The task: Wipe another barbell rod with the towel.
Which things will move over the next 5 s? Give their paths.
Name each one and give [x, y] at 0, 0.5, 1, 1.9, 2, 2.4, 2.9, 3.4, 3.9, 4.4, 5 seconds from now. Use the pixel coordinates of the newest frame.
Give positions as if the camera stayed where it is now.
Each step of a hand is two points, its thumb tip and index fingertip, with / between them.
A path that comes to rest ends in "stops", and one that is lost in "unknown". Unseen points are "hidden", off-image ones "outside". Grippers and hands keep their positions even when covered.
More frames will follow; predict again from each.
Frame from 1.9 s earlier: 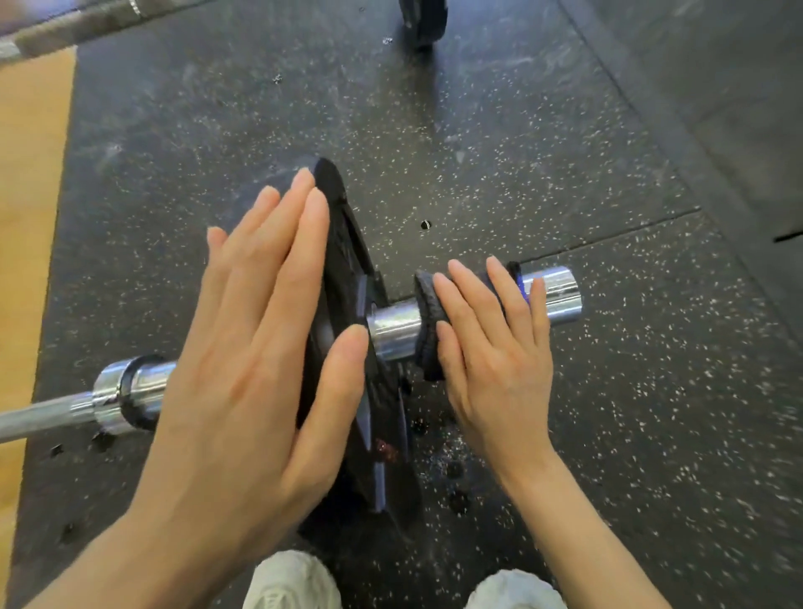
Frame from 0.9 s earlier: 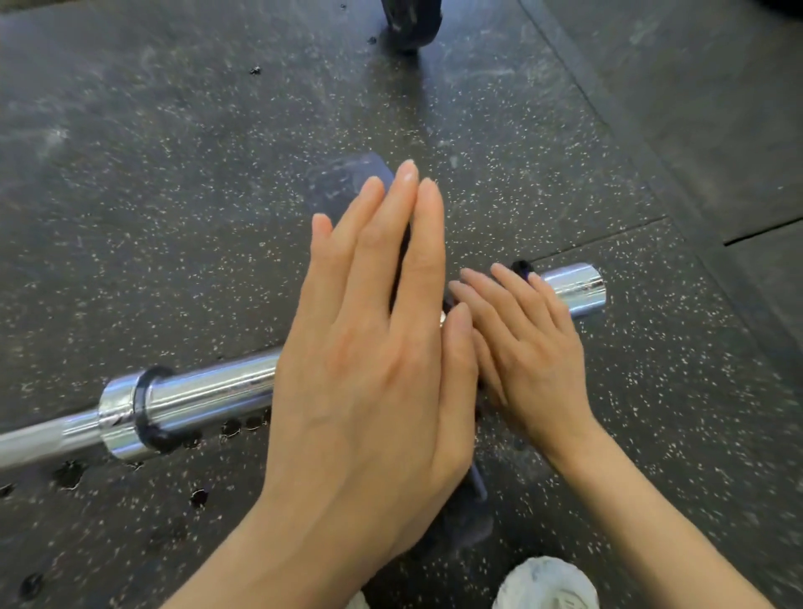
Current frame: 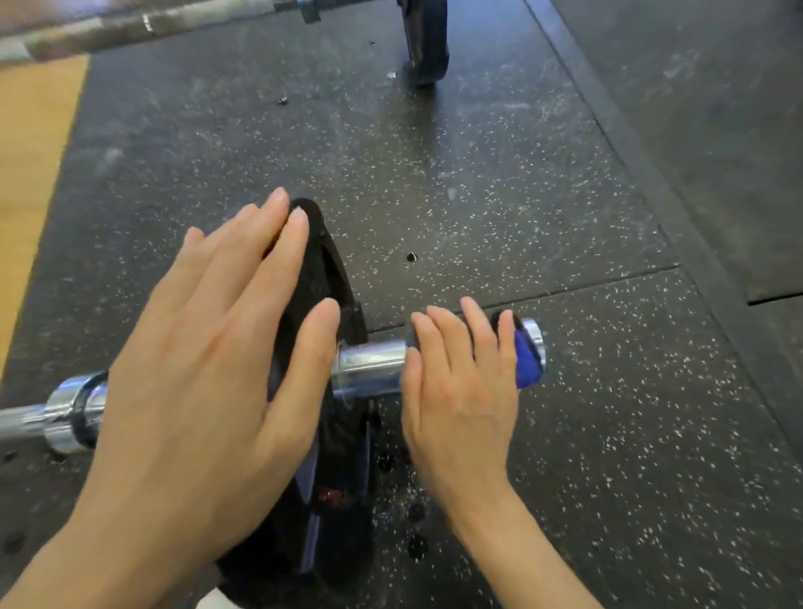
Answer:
dark gray and blue towel: [489, 345] [454, 372] [444, 396] [445, 418] [425, 409] [451, 414] [488, 398] [441, 354] [466, 338] [464, 285] [421, 272]
chrome barbell with black plate: [301, 379] [298, 422] [275, 437] [269, 449] [268, 445] [277, 438] [279, 424] [266, 391] [274, 367] [270, 317] [275, 277]
left hand: [323, 294]/[299, 212] [322, 377]/[288, 262] [271, 332]/[268, 243] [311, 405]/[289, 292] [312, 397]/[289, 285] [322, 382]/[299, 270] [326, 345]/[307, 250] [287, 223]/[298, 173] [329, 292]/[308, 206] [281, 235]/[266, 155] [280, 143]/[263, 81]
right hand: [425, 340]/[428, 316] [382, 378]/[392, 344] [421, 413]/[417, 366] [362, 430]/[364, 395] [395, 418]/[395, 389] [417, 413]/[417, 377] [416, 391]/[426, 372] [375, 365]/[375, 332] [453, 332]/[448, 293] [428, 292]/[432, 245] [406, 283]/[402, 231]

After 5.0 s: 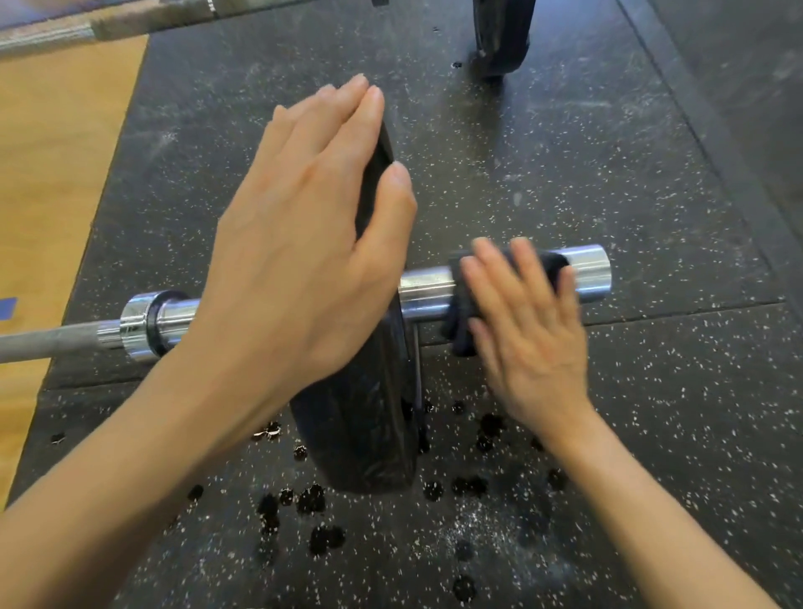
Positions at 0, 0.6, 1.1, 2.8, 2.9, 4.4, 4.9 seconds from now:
dark gray and blue towel: [502, 295] [532, 245] [482, 244] [544, 439] hidden [580, 489] [572, 470]
chrome barbell with black plate: [358, 301] [352, 267] [357, 260] [373, 451] hidden hidden [355, 461]
left hand: [388, 150]/[364, 72] [374, 98]/[358, 46] [367, 85]/[356, 30] [427, 458]/[422, 307] unknown
right hand: [482, 305]/[484, 247] [488, 266]/[506, 210] [442, 265]/[438, 210] [438, 437]/[436, 431] unknown

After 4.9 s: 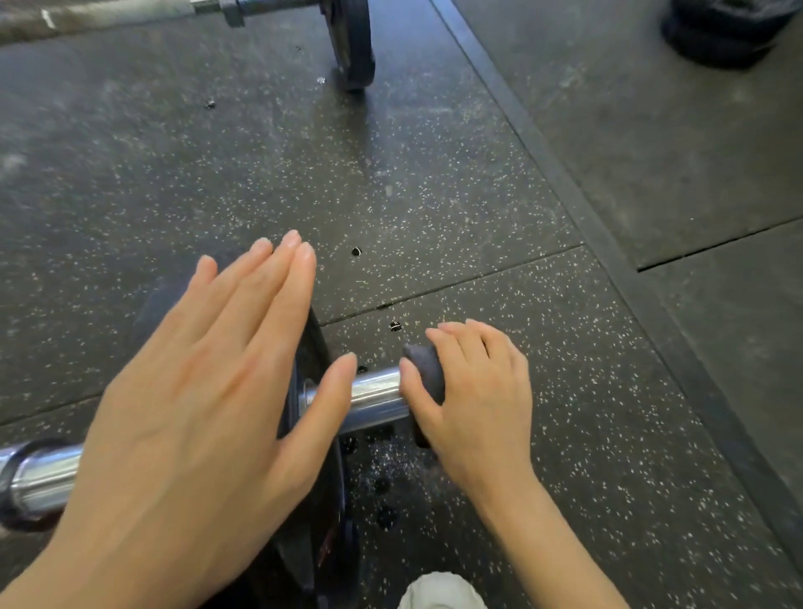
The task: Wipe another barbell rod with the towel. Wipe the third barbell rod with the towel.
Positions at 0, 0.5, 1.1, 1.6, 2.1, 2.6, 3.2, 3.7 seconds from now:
dark gray and blue towel: [433, 377] [444, 377] [461, 260] hidden hidden hidden hidden outside
chrome barbell with black plate: [263, 421] [284, 427] stops
left hand: [338, 348]/[300, 256] [326, 252]/[290, 200] [315, 218]/[308, 69] unknown
right hand: [410, 356]/[427, 340] [423, 353]/[427, 343] [486, 346]/[459, 255] unknown

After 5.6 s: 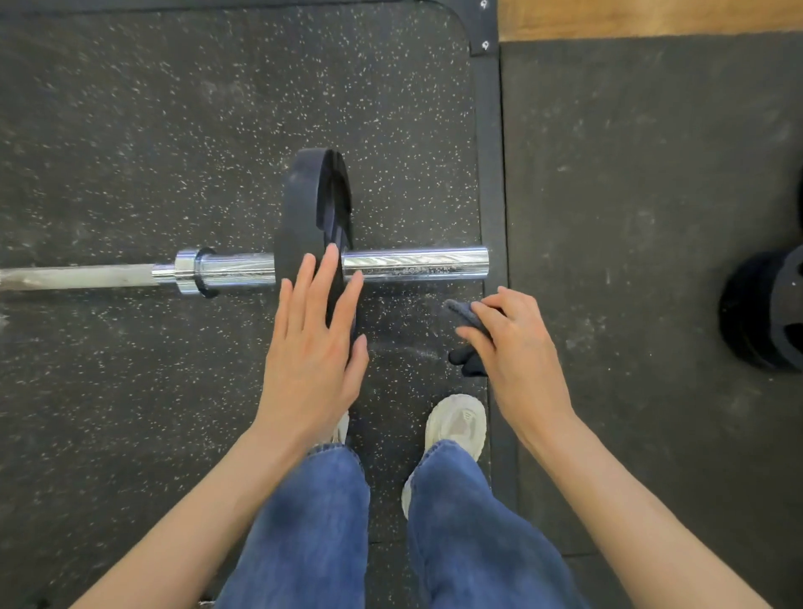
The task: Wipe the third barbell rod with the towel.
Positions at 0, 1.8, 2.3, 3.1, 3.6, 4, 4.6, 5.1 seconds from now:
dark gray and blue towel: [474, 337] hidden [426, 234] [429, 239] [416, 228] [416, 231] [434, 236] [416, 219]
tarnished barbell with black plate: [314, 264] hidden [316, 244] [315, 247] [310, 243] [315, 242] [313, 239] [317, 228]

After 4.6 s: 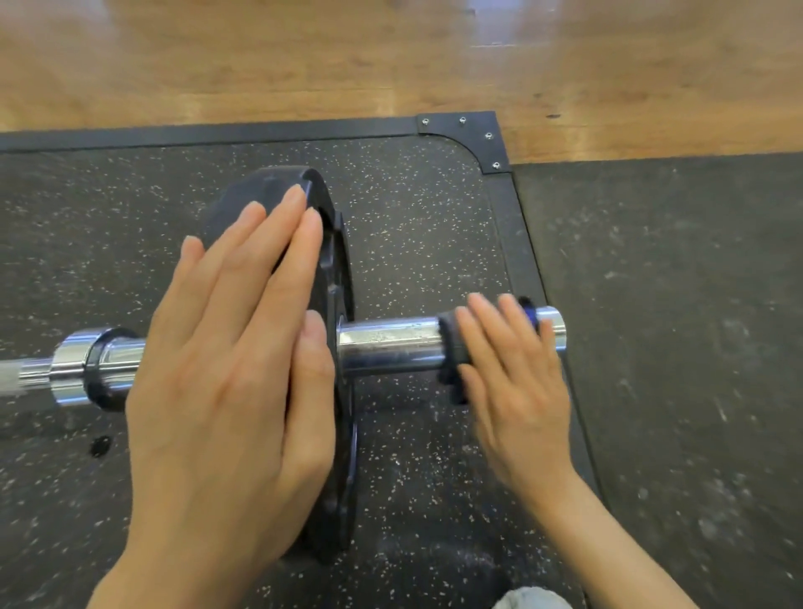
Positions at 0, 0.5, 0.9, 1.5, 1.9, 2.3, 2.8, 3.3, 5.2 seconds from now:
dark gray and blue towel: [483, 345] [453, 320] [440, 295] [443, 282] [439, 280] [413, 295] [499, 325] [499, 357] [483, 426]
tarnished barbell with black plate: [289, 352] [291, 339] [283, 313] [290, 286] [290, 280] [288, 295] [273, 348] [283, 395] [292, 485]
left hand: [304, 308]/[309, 210] [301, 239]/[303, 162] [296, 252]/[278, 164] [293, 169]/[279, 100] [288, 164]/[277, 93] [290, 213]/[281, 130] [299, 365]/[285, 258] [285, 293]/[274, 204] [335, 397]/[319, 295]
right hand: [469, 351]/[470, 304] [420, 331]/[424, 284] [408, 307]/[413, 261] [437, 290]/[436, 246] [438, 293]/[434, 245] [404, 301]/[400, 257] [492, 321]/[490, 286] [451, 347]/[444, 325] [470, 375]/[491, 390]

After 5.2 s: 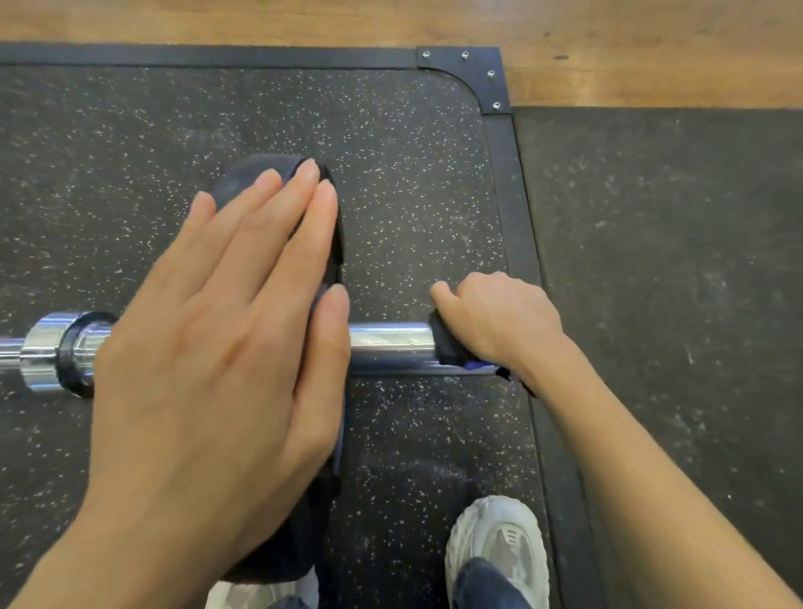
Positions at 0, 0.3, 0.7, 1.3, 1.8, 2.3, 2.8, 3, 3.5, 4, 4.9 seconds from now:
dark gray and blue towel: [462, 345] [448, 344] [427, 315] [423, 285] [425, 266] [423, 233] [407, 216] [420, 205] [424, 223] [433, 222] [478, 245]
tarnished barbell with black plate: [276, 352] [269, 337] [267, 308] [271, 279] [273, 260] [273, 222] [277, 198] [276, 198] [262, 196] [263, 194] [273, 203]
left hand: [317, 270]/[304, 182] [330, 226]/[318, 151] [309, 144]/[318, 89] [301, 151]/[296, 82] [318, 98]/[313, 35] [325, 162]/[286, 51] [309, 78]/outside [301, 84]/outside [303, 113]/[289, 6] [304, 133]/[292, 23] [303, 184]/[296, 72]
right hand: [453, 297]/[471, 312] [452, 280]/[454, 316] [436, 255]/[435, 290] [371, 314]/[372, 267] [356, 241]/[359, 242] [348, 242]/[362, 192] [359, 265]/[361, 210] [352, 187]/[362, 142] [389, 243]/[401, 194] [429, 212]/[456, 178] [464, 179]/[473, 225]

